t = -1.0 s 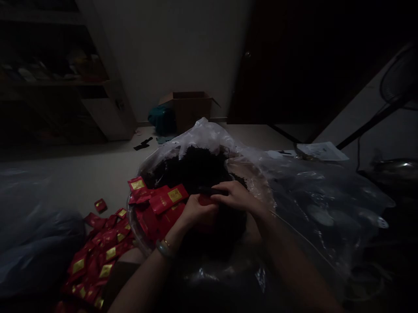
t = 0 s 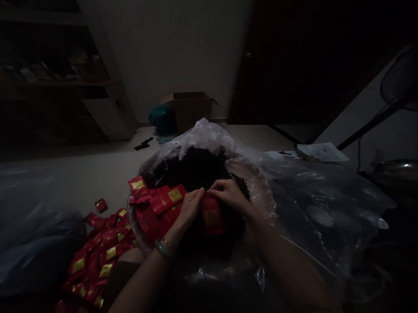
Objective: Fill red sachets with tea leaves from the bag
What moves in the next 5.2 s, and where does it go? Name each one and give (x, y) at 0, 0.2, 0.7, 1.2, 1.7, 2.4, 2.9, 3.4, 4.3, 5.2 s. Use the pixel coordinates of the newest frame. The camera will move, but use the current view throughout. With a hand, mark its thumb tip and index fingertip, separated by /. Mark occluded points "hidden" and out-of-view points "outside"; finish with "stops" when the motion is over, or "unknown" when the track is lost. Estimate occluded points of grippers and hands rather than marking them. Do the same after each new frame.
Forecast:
red sachet with gold label: (174, 197) (174, 197) (176, 195) (178, 194) (179, 195) (200, 191) (204, 192) stops
left hand: (207, 188)/(207, 199) (205, 185)/(209, 198) (188, 195)/(191, 189) (179, 197)/(180, 199) (180, 193)/(179, 199) (195, 191)/(194, 184) (206, 192)/(206, 195) (205, 194)/(207, 189) (199, 194)/(203, 192) (203, 198)/(204, 185)
right hand: (207, 191)/(208, 194) (209, 191)/(208, 195) (213, 185)/(208, 167) (204, 202)/(202, 205) (212, 200)/(211, 204) (209, 189)/(205, 186) (210, 184)/(206, 168) (211, 181)/(210, 168) (203, 192)/(205, 191) (203, 189)/(203, 198)

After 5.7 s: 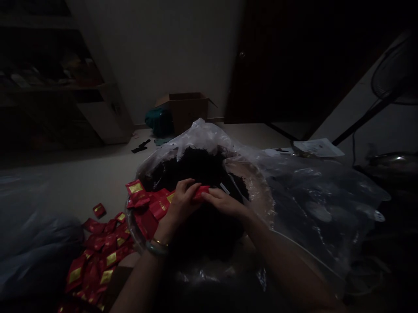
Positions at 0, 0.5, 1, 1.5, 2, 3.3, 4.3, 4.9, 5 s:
red sachet with gold label: (201, 192) (203, 191) (201, 191) (186, 186) (185, 185) (201, 197) (190, 188) (198, 194) (200, 195)
left hand: (200, 197)/(200, 185) (202, 197)/(202, 180) (199, 198)/(201, 185) (191, 188)/(184, 176) (191, 187)/(184, 176) (204, 202)/(203, 186) (196, 190)/(188, 178) (204, 198)/(199, 184) (206, 201)/(202, 186)
right hand: (198, 195)/(197, 202) (202, 185)/(195, 197) (207, 178)/(195, 197) (204, 230)/(191, 196) (203, 201)/(199, 188) (209, 192)/(205, 173) (204, 209)/(198, 185) (219, 182)/(213, 176) (214, 185)/(207, 178)

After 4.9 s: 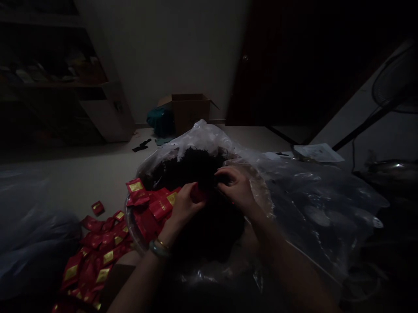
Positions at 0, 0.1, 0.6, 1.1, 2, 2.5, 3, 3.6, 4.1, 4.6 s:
red sachet with gold label: (198, 195) (200, 196) (201, 196) (201, 195) (207, 193) (208, 191) (210, 198) (206, 197) (203, 205) (196, 194)
left hand: (203, 199)/(199, 184) (205, 201)/(202, 187) (205, 202)/(203, 187) (206, 202)/(202, 178) (212, 209)/(211, 198) (212, 209)/(211, 197) (205, 193)/(206, 192) (201, 190)/(197, 190) (207, 195)/(203, 190) (209, 195)/(205, 190)
right hand: (220, 183)/(214, 177) (214, 186)/(208, 179) (209, 188)/(197, 181) (211, 196)/(205, 192) (213, 186)/(215, 187) (216, 184)/(218, 186) (212, 179)/(216, 189) (209, 188)/(209, 181) (204, 189)/(202, 191) (226, 203)/(227, 189)

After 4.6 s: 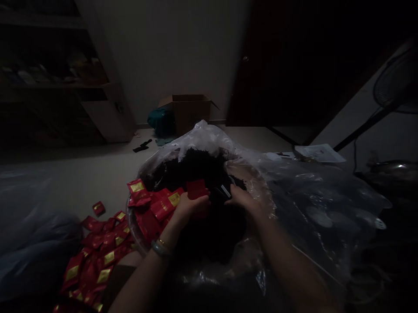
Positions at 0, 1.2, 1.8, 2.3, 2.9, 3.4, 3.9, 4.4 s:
black handheld heat sealer: (225, 191) (212, 190) (213, 192) (212, 192) (212, 191) (213, 192) (212, 193) (220, 182)
red sachet with gold label: (198, 195) (204, 207) (204, 207) (202, 207) (202, 209) (202, 214) (201, 214) (200, 208)
left hand: (211, 196)/(207, 191) (218, 209)/(213, 204) (218, 209)/(213, 203) (216, 206)/(212, 203) (216, 207)/(212, 203) (204, 190)/(205, 189) stops
right hand: (227, 203)/(228, 190) (213, 197)/(208, 189) (213, 199)/(208, 195) (212, 199)/(207, 192) (212, 197)/(208, 190) (211, 199)/(207, 195) (210, 199)/(206, 196) (216, 189)/(216, 183)

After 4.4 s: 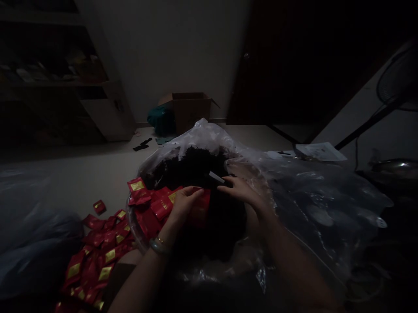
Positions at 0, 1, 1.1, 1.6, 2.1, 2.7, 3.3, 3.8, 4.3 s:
black handheld heat sealer: (220, 181) hidden hidden (217, 192) (217, 192) (217, 192) (217, 192) hidden hidden
red sachet with gold label: (200, 207) (210, 207) (210, 209) (226, 173) (94, 257) hidden hidden hidden hidden
red sachet with gold label: (172, 199) (172, 199) (172, 199) (172, 199) (181, 196) (180, 190) (201, 196) (195, 187) (196, 188)
left hand: (205, 191)/(204, 188) (201, 187)/(205, 193) (205, 190)/(206, 192) (198, 194)/(200, 198) (177, 195)/(179, 194) (173, 179)/(167, 174) (195, 198)/(200, 189) (193, 191)/(194, 185) (194, 192)/(195, 179)
right hand: (216, 188)/(216, 181) (212, 186)/(210, 189) (209, 190)/(207, 190) (232, 166)/(232, 167) (205, 199)/(202, 198) (198, 199)/(195, 199) (203, 202)/(195, 192) (203, 190)/(199, 183) (202, 190)/(198, 182)

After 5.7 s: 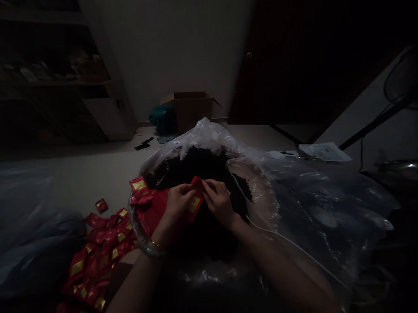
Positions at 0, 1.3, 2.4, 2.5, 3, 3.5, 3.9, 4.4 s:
red sachet with gold label: (195, 197) (206, 193) (203, 191) (201, 189) (190, 184) (190, 183) (192, 183) (195, 188)
left hand: (198, 190)/(197, 189) (192, 187)/(194, 178) (205, 197)/(204, 187) (203, 194)/(199, 183) (197, 187)/(189, 177) (196, 187)/(189, 178) (198, 190)/(187, 171) (197, 192)/(198, 178)
right hand: (205, 190)/(199, 182) (207, 193)/(202, 191) (221, 174)/(206, 191) (226, 168)/(213, 180) (199, 243)/(189, 203) (200, 223)/(196, 193) (207, 210)/(199, 200) (207, 202)/(203, 189)

